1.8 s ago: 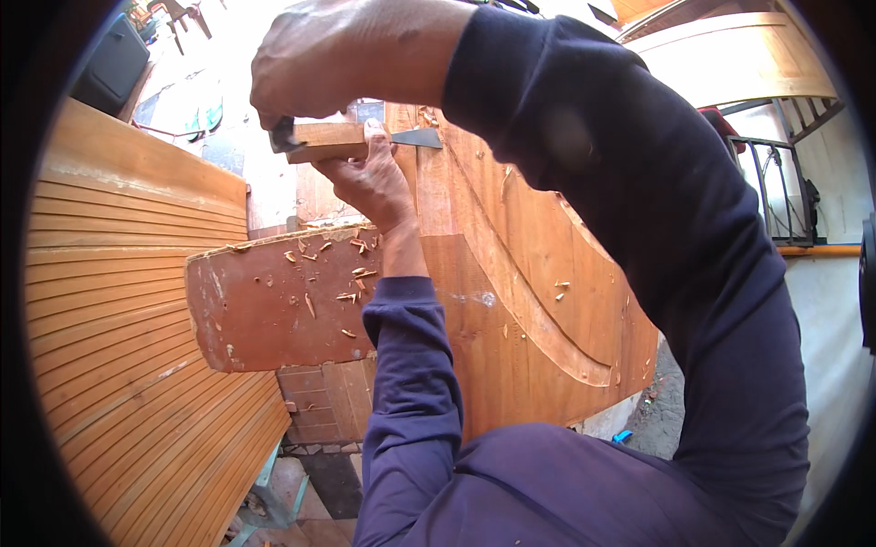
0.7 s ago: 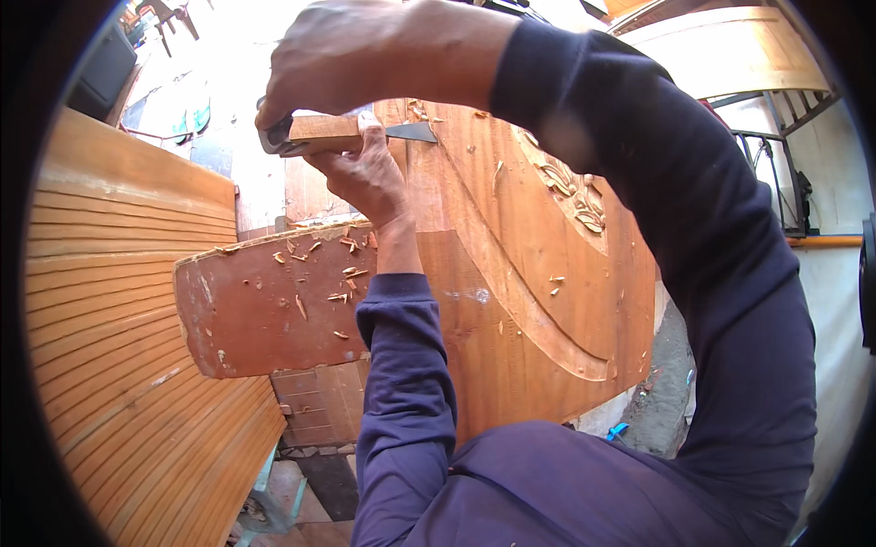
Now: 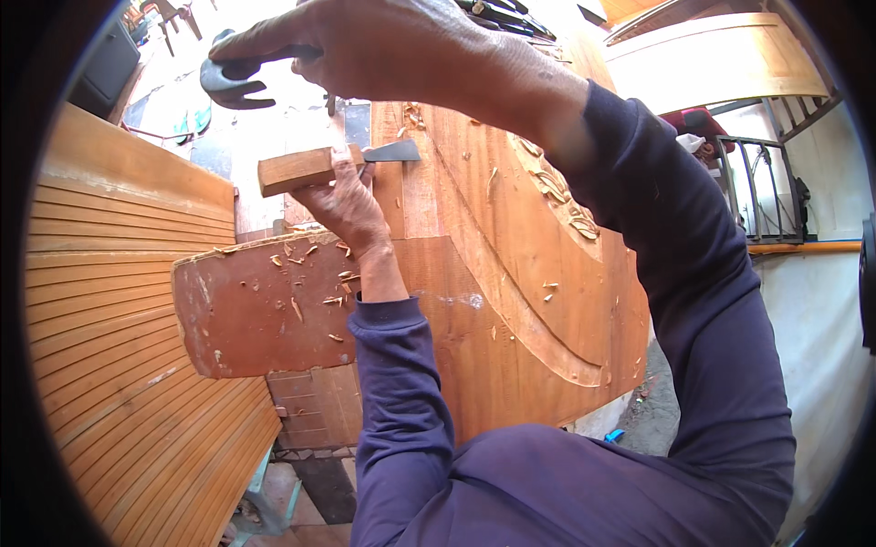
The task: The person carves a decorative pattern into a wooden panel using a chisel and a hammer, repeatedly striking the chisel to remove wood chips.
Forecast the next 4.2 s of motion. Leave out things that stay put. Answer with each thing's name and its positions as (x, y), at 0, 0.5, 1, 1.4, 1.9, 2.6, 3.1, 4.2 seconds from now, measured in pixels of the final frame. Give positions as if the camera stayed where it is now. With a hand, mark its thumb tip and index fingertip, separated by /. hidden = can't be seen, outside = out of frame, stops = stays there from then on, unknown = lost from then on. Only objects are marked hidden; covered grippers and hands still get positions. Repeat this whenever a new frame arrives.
wide chisel with wooden block handle: (338, 163) (351, 153) (354, 155) (359, 155) (399, 174) (367, 170) (366, 168) (376, 179)
black claw hammer: (239, 79) (263, 158) (227, 147) (279, 170) (258, 130) (280, 172) (276, 172) (289, 195)
left hand: (340, 148)/(296, 156) (363, 143)/(306, 146) (369, 143)/(309, 148) (374, 143)/(312, 146) (403, 161)/(352, 149) (379, 158)/(320, 161) (382, 156)/(320, 156) (399, 171)/(343, 165)
right hand: (305, 32)/(243, 67) (293, 112)/(243, 150) (290, 113)/(239, 142) (295, 134)/(257, 162) (321, 86)/(258, 120) (314, 121)/(254, 165) (315, 121)/(262, 163) (335, 152)/(287, 186)

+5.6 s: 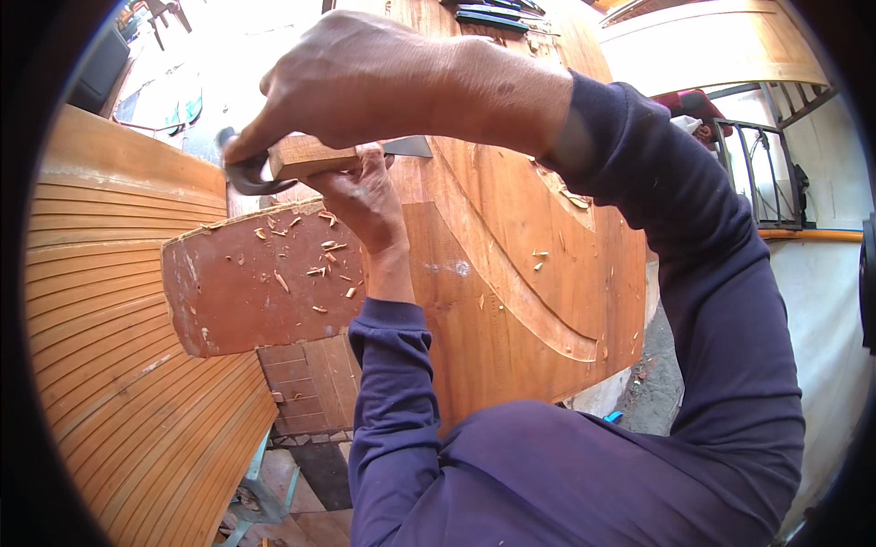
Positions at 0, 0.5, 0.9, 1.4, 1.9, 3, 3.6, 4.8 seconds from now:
wide chisel with wooden block handle: (348, 155) (355, 156) (352, 164) (352, 171) (353, 168) (355, 196) (366, 181) (423, 217)
black claw hammer: (248, 172) (275, 169) (258, 192) (225, 150) (210, 173) (246, 196) (270, 187) (307, 234)
left hand: (367, 140)/(308, 143) (371, 140)/(314, 143) (372, 145)/(317, 146) (366, 156)/(318, 161) (371, 156)/(313, 159) (369, 183)/(322, 186) (385, 168)/(323, 173) (441, 207)/(395, 189)
right hand: (295, 128)/(246, 160) (297, 121)/(245, 165) (306, 155)/(265, 186) (314, 92)/(225, 128) (289, 127)/(223, 170) (317, 135)/(239, 183) (316, 134)/(262, 177) (353, 184)/(286, 230)

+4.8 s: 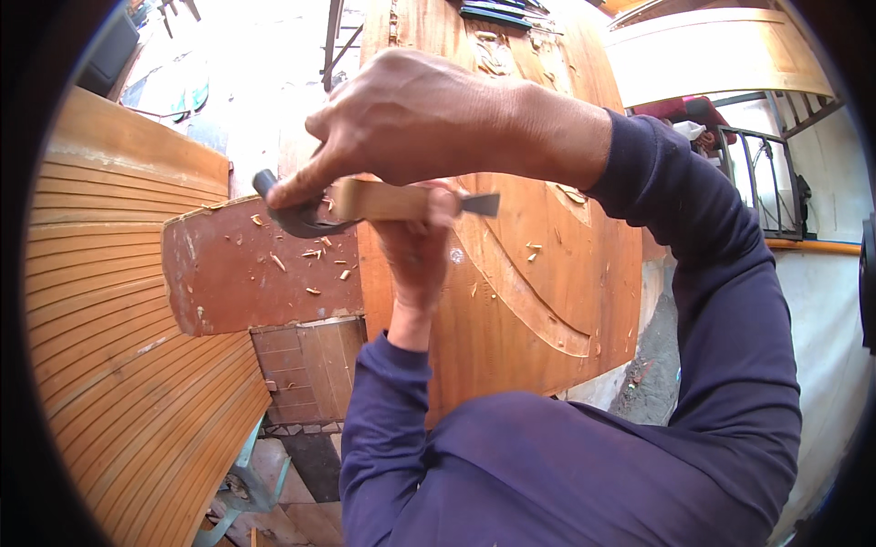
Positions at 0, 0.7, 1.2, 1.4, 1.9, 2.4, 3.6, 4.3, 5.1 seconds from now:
wide chisel with wooden block handle: (413, 204) (373, 188) (371, 200) (372, 214) (476, 294) (448, 178) (234, 379) (136, 320) (164, 127)
black claw hammer: (296, 213) (290, 204) (258, 229) (310, 240) (434, 136) (572, 269) (582, 273) stops
left hand: (431, 194)/(386, 175) (390, 177)/(333, 180) (394, 183)/(338, 185) (395, 190)/(341, 194) (507, 296)/(477, 259) (444, 200)/(432, 159) (236, 374)/(234, 375) (124, 303)/(135, 312) (168, 119)/(164, 131)
right hand: (342, 166)/(276, 210) (321, 142)/(275, 185) (313, 166)/(260, 219) (330, 191)/(283, 248) (475, 143)/(434, 120) (576, 281)/(586, 259) (487, 326)/(521, 290) (511, 317)/(532, 301) (417, 300)/(455, 278)

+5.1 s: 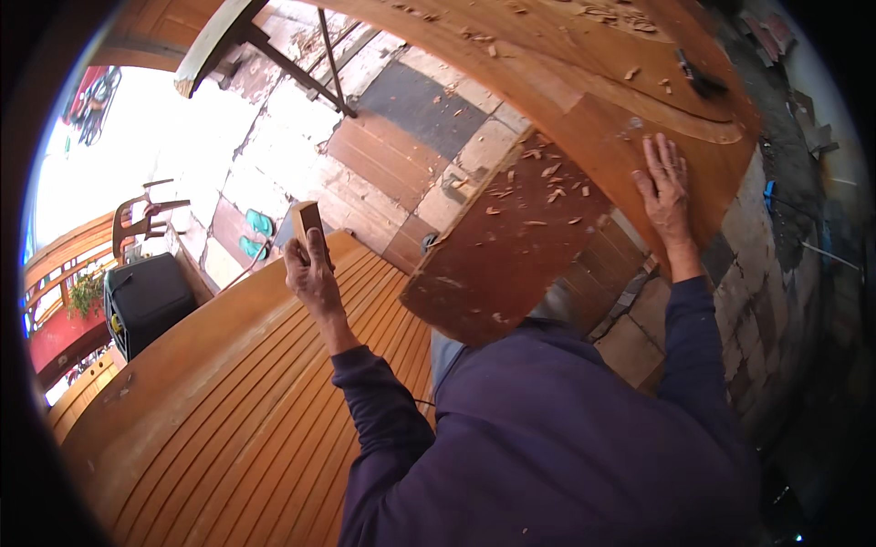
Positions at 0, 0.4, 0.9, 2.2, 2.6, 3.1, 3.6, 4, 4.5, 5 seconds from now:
wide chisel with wooden block handle: (313, 241) (319, 234) (354, 126) (494, 120) (492, 116) (482, 118) (484, 122) (496, 113) (505, 111) (543, 116)
left hand: (313, 232)/(315, 244) (314, 220)/(320, 232) (347, 122)/(353, 127) (508, 129)/(507, 136) (513, 123)/(503, 128) (505, 132)/(499, 133) (520, 126)/(506, 127) (527, 121)/(515, 125) (537, 124)/(526, 127) (566, 121)/(553, 123)
right hand: (632, 172)/(641, 139) (648, 172)/(657, 144) (632, 171)/(648, 144) (479, 135)/(475, 124) (456, 138)/(471, 132) (477, 128)/(460, 132) (485, 127)/(482, 125) (502, 117)/(496, 113) (506, 116)/(494, 115) (550, 128)/(543, 125)

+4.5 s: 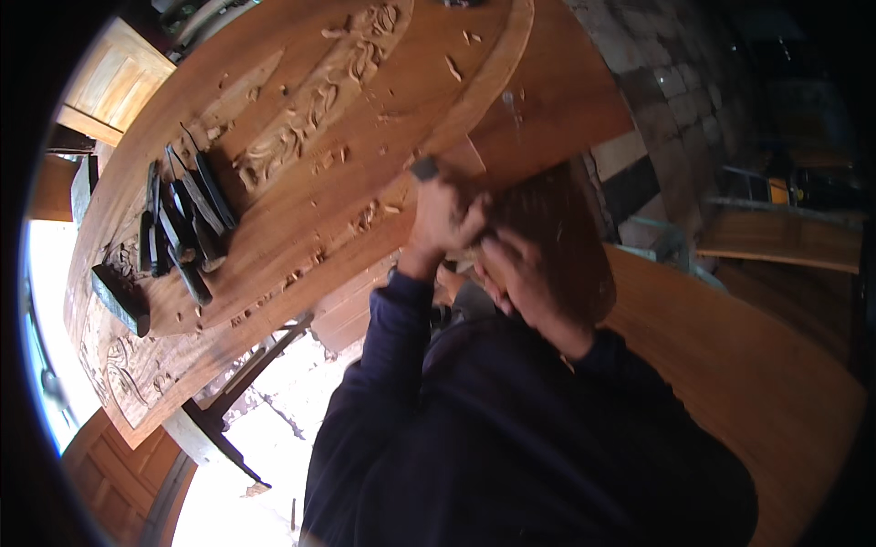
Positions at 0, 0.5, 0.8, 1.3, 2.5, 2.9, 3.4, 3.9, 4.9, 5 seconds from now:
wide chisel with wooden block handle: (465, 230) (484, 198) (503, 234) (485, 247) (495, 187) (486, 218) (484, 192) (452, 241) (476, 238) (470, 251)
left hand: (490, 208)/(477, 212) (498, 180)/(488, 188) (533, 232)/(520, 223) (503, 233)/(495, 231) (517, 170)/(501, 179) (517, 211)/(498, 214) (511, 177)/(491, 188) (477, 228)/(465, 234) (515, 228)/(499, 228) (510, 234)/(494, 232)
right hand: (486, 241)/(469, 244) (512, 206)/(490, 200) (526, 251)/(508, 255) (500, 262)/(489, 270) (520, 201)/(502, 205) (509, 242)/(496, 254) (513, 207)/(493, 212) (475, 269)/(456, 252) (521, 264)/(500, 243) (561, 285)/(524, 238)

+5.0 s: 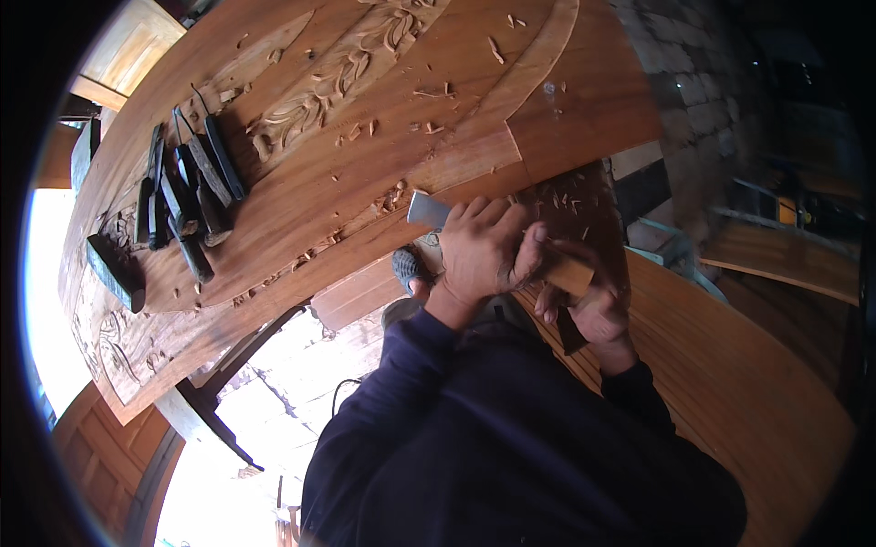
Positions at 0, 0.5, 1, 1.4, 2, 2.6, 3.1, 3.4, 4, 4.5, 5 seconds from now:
wide chisel with wooden block handle: (501, 243) (542, 139) (400, 91) (396, 97) (389, 109) (410, 104) (402, 106) (382, 112) (409, 101) (398, 108) (386, 114)
left hand: (545, 230)/(527, 225) (525, 179)/(500, 141) (287, 121)/(306, 108) (323, 27)/(370, 15) (360, 26)/(369, 30) (317, 31)/(338, 13) (367, 34)/(377, 29) (342, 52)/(356, 51) (376, 41)/(390, 20) (367, 39)/(379, 34) (365, 32)/(377, 30)
right hand: (595, 288)/(556, 234) (610, 101)/(546, 66) (411, 28)/(383, 29) (401, 31)/(387, 11) (388, 42)/(362, 38) (425, 17)/(383, 51) (409, 40)/(374, 48) (377, 52)/(351, 70) (416, 39)/(389, 53) (412, 34)/(372, 55) (414, 35)/(365, 63)

